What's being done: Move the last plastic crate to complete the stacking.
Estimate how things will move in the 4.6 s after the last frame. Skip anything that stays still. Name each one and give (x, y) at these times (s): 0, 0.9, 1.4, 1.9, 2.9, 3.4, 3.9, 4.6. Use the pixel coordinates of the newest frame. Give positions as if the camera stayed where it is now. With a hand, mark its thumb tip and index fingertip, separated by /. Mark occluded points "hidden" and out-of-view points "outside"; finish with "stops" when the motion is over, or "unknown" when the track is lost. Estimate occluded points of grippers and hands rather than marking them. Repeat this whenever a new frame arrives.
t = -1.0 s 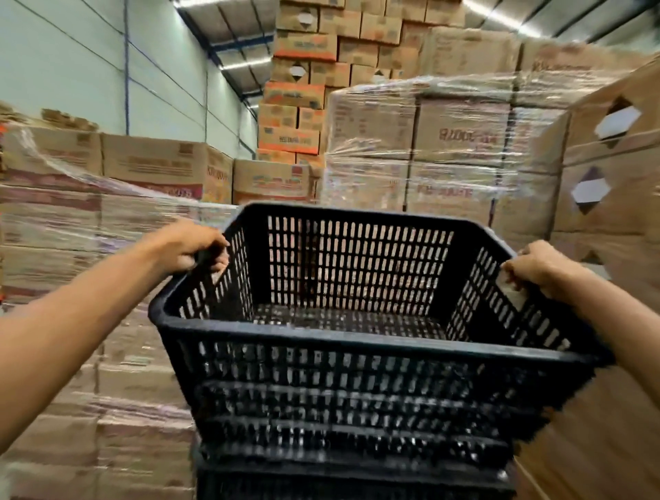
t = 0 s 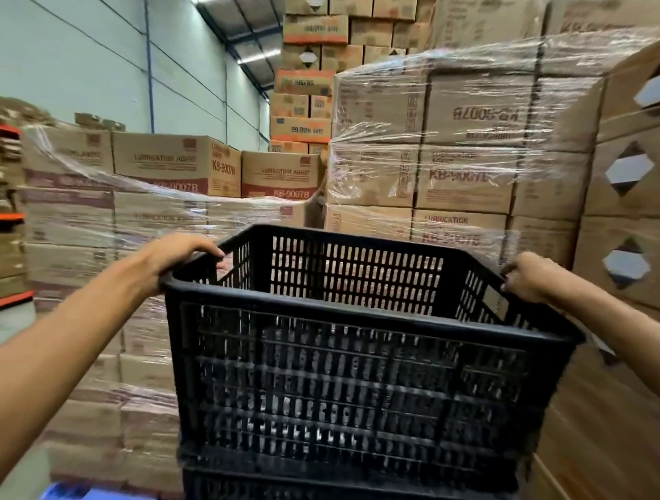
black plastic crate: (363, 350) (373, 358) (374, 364) (362, 361) (356, 359) (354, 362) (351, 358) hidden
left hand: (228, 257)/(227, 258) (200, 271)/(222, 244) (188, 272)/(201, 244) (191, 269)/(201, 247) (181, 278)/(188, 256) (210, 262)/(217, 265) (233, 268)/(230, 276) unknown
right hand: (504, 285)/(502, 285) (509, 277)/(513, 280) (534, 269)/(520, 275) (525, 271)/(511, 276) (519, 279)/(502, 287) (488, 276)/(487, 278) (484, 270)/(480, 280) unknown

